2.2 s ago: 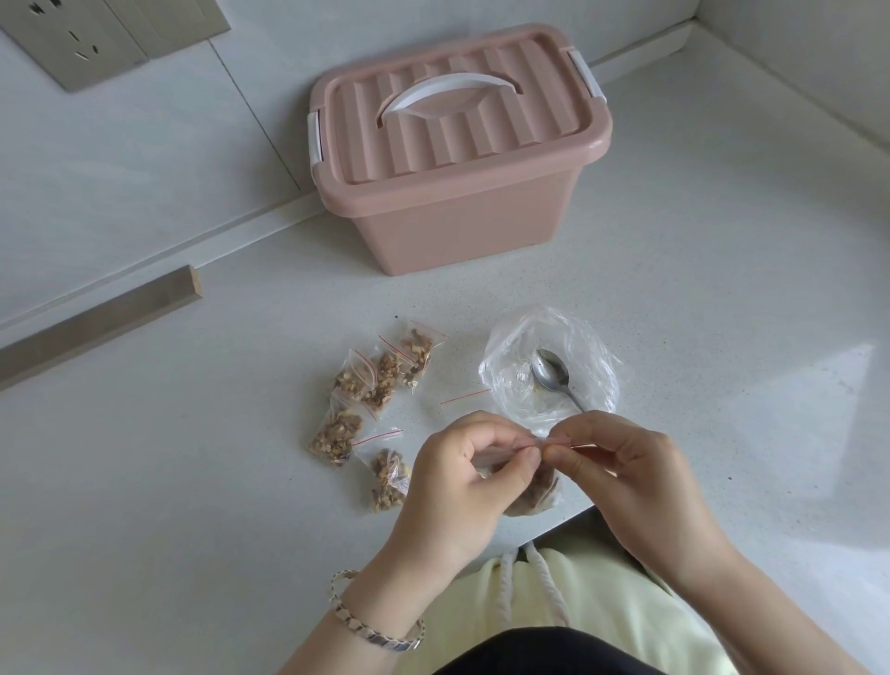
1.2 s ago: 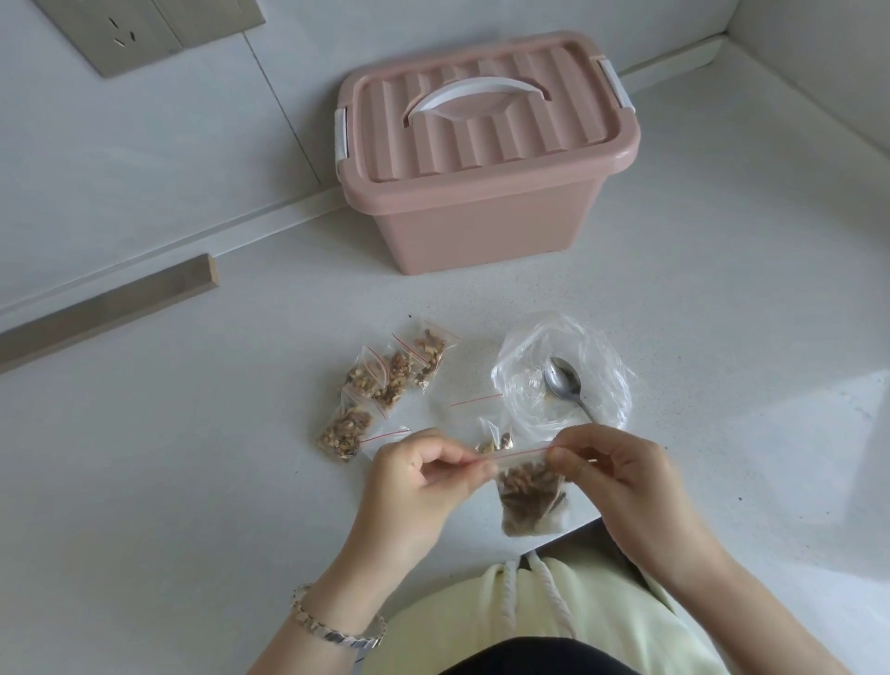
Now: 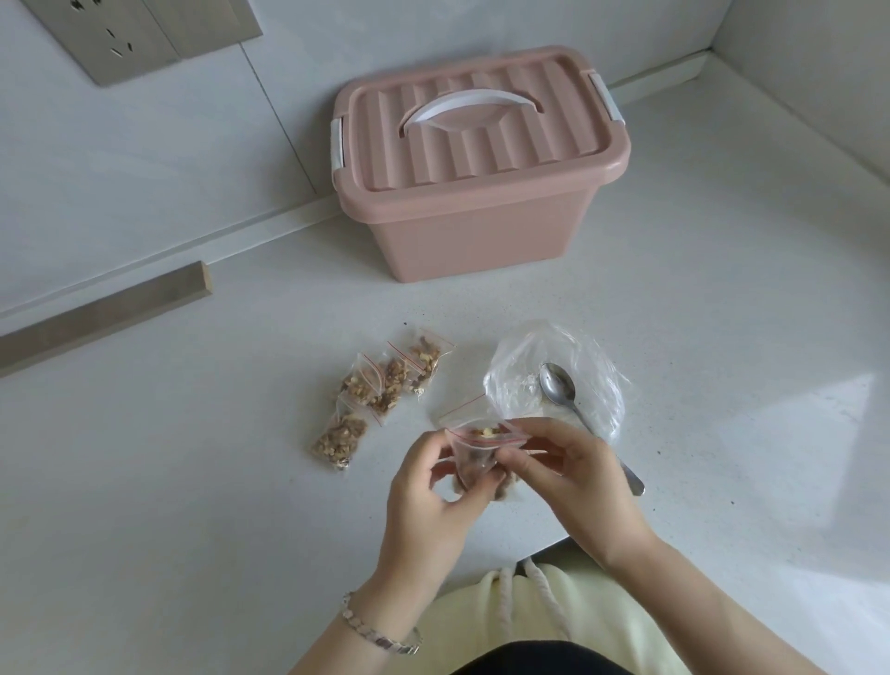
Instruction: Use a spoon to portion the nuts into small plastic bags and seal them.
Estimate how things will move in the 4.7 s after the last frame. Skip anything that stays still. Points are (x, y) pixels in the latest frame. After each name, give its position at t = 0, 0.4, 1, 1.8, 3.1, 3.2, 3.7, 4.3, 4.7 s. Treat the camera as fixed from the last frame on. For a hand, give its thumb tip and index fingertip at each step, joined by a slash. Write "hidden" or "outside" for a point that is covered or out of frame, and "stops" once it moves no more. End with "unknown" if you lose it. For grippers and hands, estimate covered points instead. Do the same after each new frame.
small zip bag of nuts: (480, 457) (503, 462) (522, 487) (514, 499) (542, 488) (544, 492) (531, 508) (526, 507) (506, 462)
left hand: (511, 473)/(488, 439) (497, 437)/(508, 419) (538, 448)/(536, 424) (539, 456)/(530, 447) (521, 452)/(521, 439) (523, 456)/(526, 442) (522, 466)/(530, 458) (515, 460)/(521, 456) (488, 424)/(489, 430)
right hand: (496, 453)/(494, 432) (529, 452)/(519, 438) (533, 430)/(529, 442) (535, 445)/(529, 456) (562, 433)/(562, 456) (560, 434)/(561, 456) (531, 462)/(516, 454) (529, 460)/(514, 468) (532, 425)/(524, 433)

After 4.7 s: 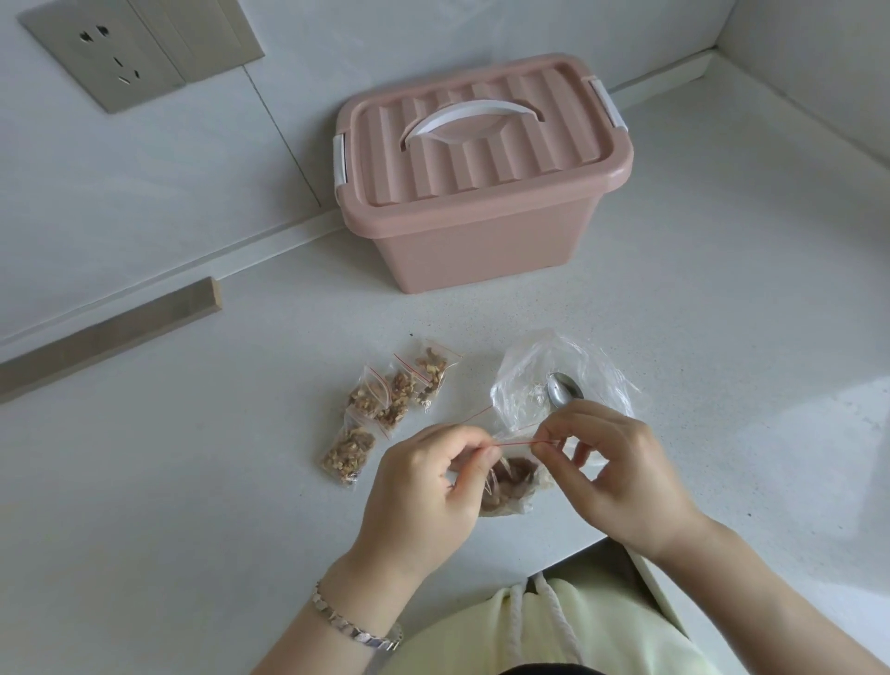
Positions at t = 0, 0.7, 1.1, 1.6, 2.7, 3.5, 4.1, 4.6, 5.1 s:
small zip bag of nuts: (510, 480) (454, 412) (421, 414) (475, 391) stops
small zip bag of nuts: (349, 454) (349, 454) (353, 438) (354, 431) (438, 436) (469, 453) (465, 480) (469, 474) (476, 467)
left hand: (492, 441)/(494, 446) (451, 379)/(430, 409) (390, 424)/(355, 411) (362, 431)/(350, 430) (459, 406)/(455, 388) (467, 417)/(482, 395) (451, 412)/(474, 395) (490, 427)/(497, 413) (476, 420)/(482, 418)
right hand: (537, 441)/(529, 449) (464, 386)/(465, 407) (442, 391)/(437, 409) (461, 381)/(463, 364) (457, 397)/(444, 399) (483, 403)/(477, 413) (485, 409)/(484, 423) (486, 415)/(475, 430) (482, 415)/(462, 420)

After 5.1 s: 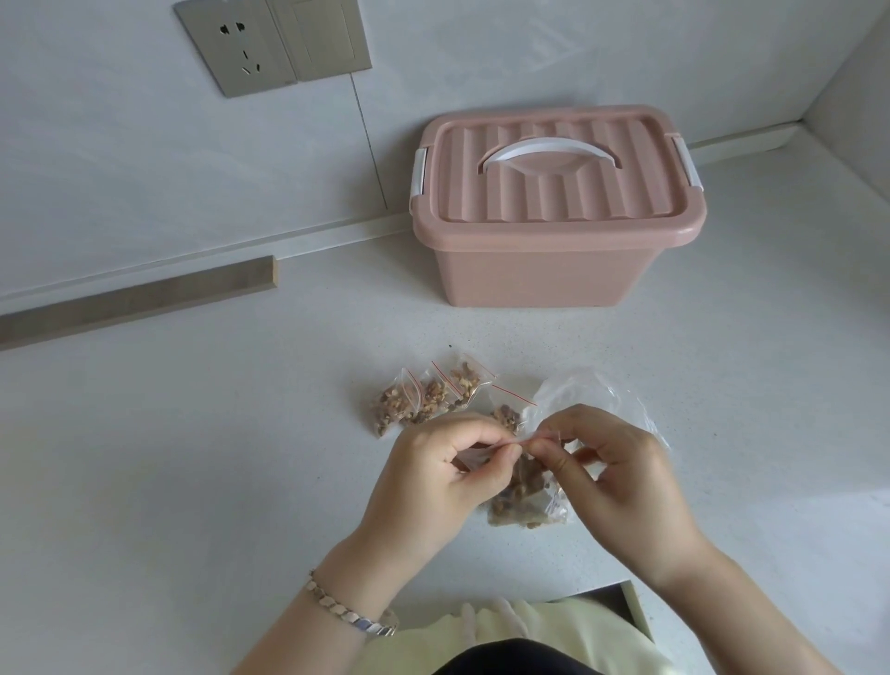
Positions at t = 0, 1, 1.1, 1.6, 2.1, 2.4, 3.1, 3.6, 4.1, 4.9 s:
small zip bag of nuts: (526, 490) (461, 451) (471, 435) stops
small zip bag of nuts: (396, 401) (399, 399) (398, 400) (432, 435) (493, 467) (497, 474) (492, 492) (488, 497) (486, 494) (505, 469)
left hand: (519, 444)/(525, 444) (411, 424)/(386, 378) (408, 413)/(392, 384) (451, 444)/(437, 424) (494, 461)/(475, 442) (494, 466)/(482, 465) (502, 458)/(491, 419) (491, 453)/(500, 442) (506, 449)/(509, 439) (482, 447)/(490, 436)
right hand: (529, 441)/(511, 443) (502, 439)/(502, 433) (510, 436)/(511, 420) (436, 431)/(445, 424) (502, 446)/(492, 455) (504, 451)/(496, 463) (515, 455)/(527, 432) (516, 458)/(514, 462) (506, 453)/(505, 462) (510, 435)/(517, 445)

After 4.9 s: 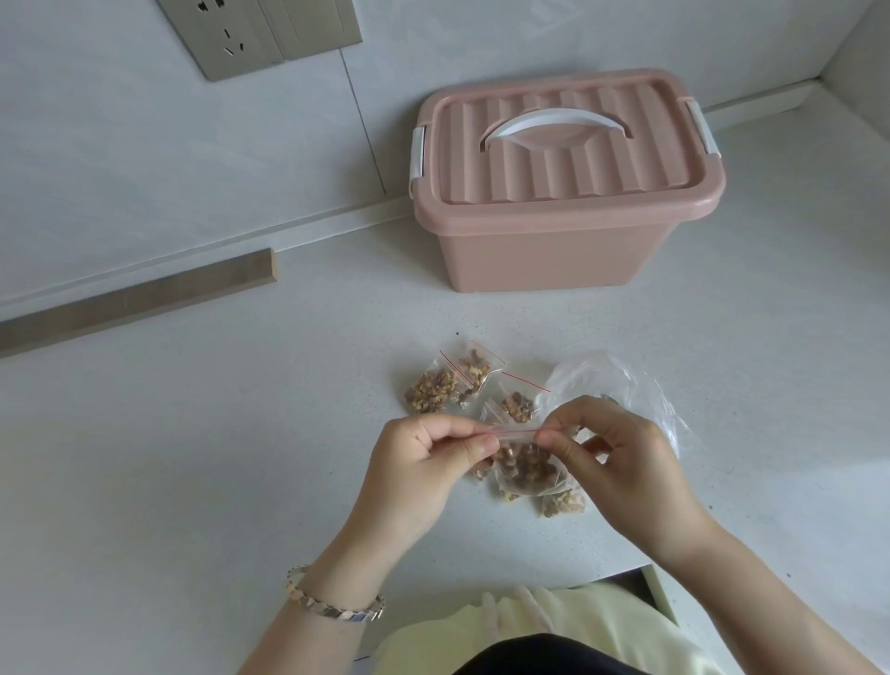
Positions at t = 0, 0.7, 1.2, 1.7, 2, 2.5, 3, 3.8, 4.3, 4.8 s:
small zip bag of nuts: (526, 465) (493, 476) (469, 479) (455, 467) (460, 468) (465, 475) stops
small zip bag of nuts: (431, 388) (431, 388) (431, 388) (431, 388) (436, 385) (446, 395) (478, 441) (502, 487) (500, 470) (510, 473)
left hand: (500, 442)/(508, 431) (478, 453)/(491, 451) (443, 457)/(457, 461) (432, 450)/(433, 459) (446, 404)/(408, 358) (466, 415)/(442, 384) (524, 475)/(489, 406) (530, 446)/(533, 436) (523, 430)/(519, 425) (521, 445)/(534, 427)
right hand: (529, 429)/(538, 440) (491, 446)/(490, 451) (492, 452)/(492, 457) (474, 452)/(482, 466) (495, 444)/(502, 449) (495, 421)/(503, 403) (509, 432)/(509, 436) (528, 439)/(535, 414) (535, 439)/(539, 452) (535, 437)/(542, 450)

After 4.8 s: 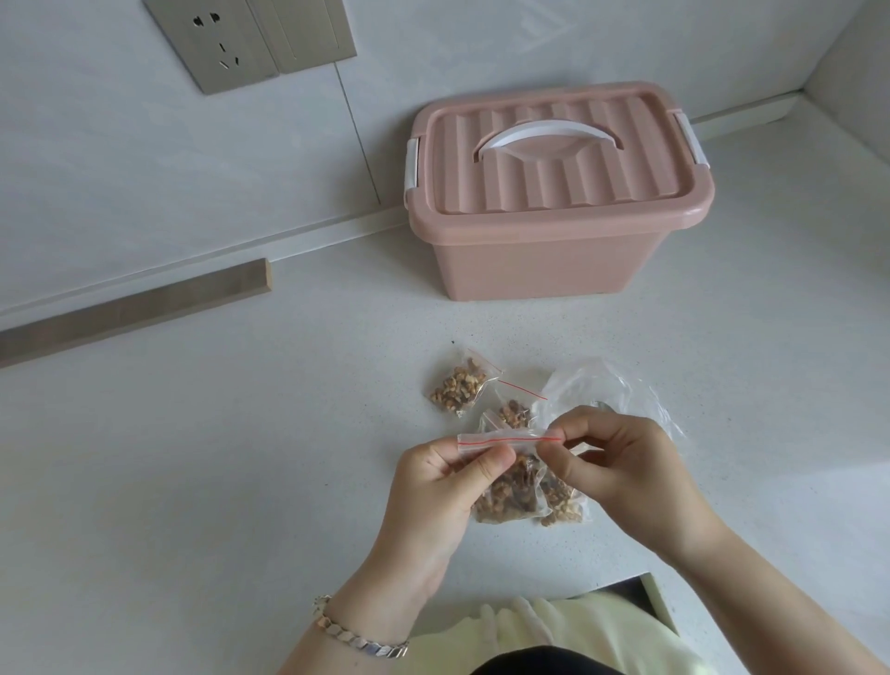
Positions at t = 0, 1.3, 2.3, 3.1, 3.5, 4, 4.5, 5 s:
small zip bag of nuts: (508, 483) (535, 490) (509, 482) (510, 480) (514, 490) stops
small zip bag of nuts: (460, 383) (460, 383) (460, 383) (461, 381) (470, 379) (486, 383) (507, 410) (518, 448)
left hand: (519, 455)/(530, 436) (502, 465)/(505, 459) (504, 459)/(507, 438) (454, 395)/(440, 368) (473, 397)/(463, 393) (498, 410)/(484, 389) (493, 410)/(492, 385) (525, 427)/(530, 405)
right hand: (532, 446)/(539, 459) (545, 454)/(549, 466) (509, 448)/(510, 454) (524, 437)/(530, 435) (555, 420)/(548, 424) (515, 379)/(520, 361) (541, 412)/(535, 395) (550, 407)/(549, 418)

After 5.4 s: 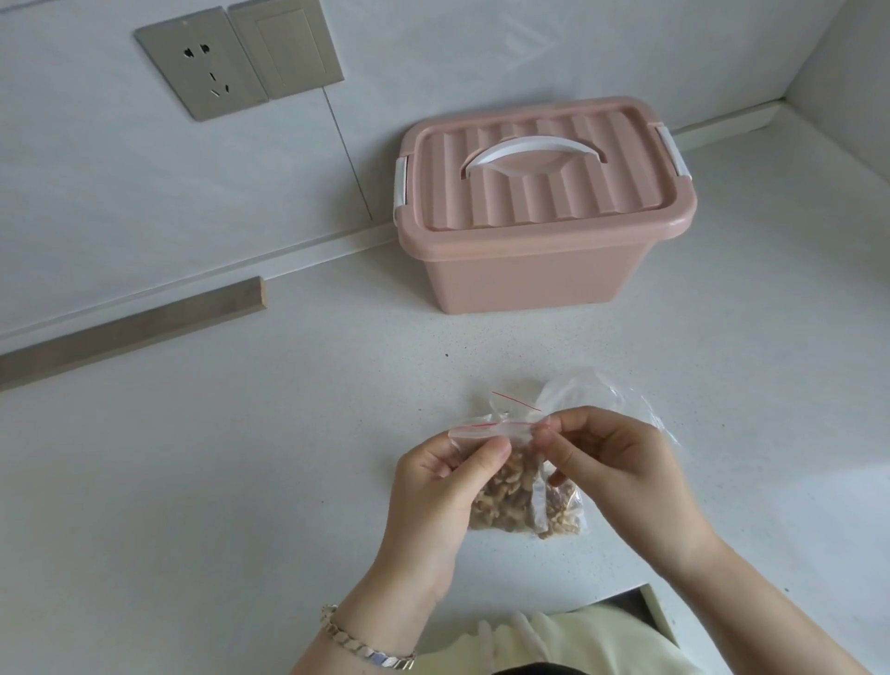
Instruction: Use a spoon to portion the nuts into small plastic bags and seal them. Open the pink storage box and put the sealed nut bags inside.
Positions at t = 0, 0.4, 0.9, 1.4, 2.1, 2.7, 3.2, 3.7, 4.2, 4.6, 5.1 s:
small zip bag of nuts: (506, 482) (513, 482) (520, 478) (527, 480) (530, 497) (516, 470) (462, 448) stops
pink lidded storage box: (541, 207) (541, 207) (541, 207) (541, 207) (541, 207) (541, 207) (541, 207) (541, 207) (545, 221) (574, 288) (584, 286)
left hand: (522, 445)/(521, 434) (510, 431)/(524, 435) (527, 442)/(523, 432) (536, 446)/(543, 443) (529, 458)/(533, 445) (485, 443)/(478, 451) (457, 457)/(449, 468) (462, 218)/(440, 193) (438, 228)/(395, 225) (433, 271)/(430, 298) (423, 273)/(430, 314)
right hand: (532, 433)/(526, 439) (541, 427)/(536, 444) (531, 429)/(527, 441) (535, 436)/(528, 442) (527, 445)/(529, 462) (528, 431)/(523, 439) (504, 417)/(492, 408) (644, 206)/(633, 198) (688, 189)/(684, 213) (743, 234)/(732, 273) (629, 343)/(635, 303)

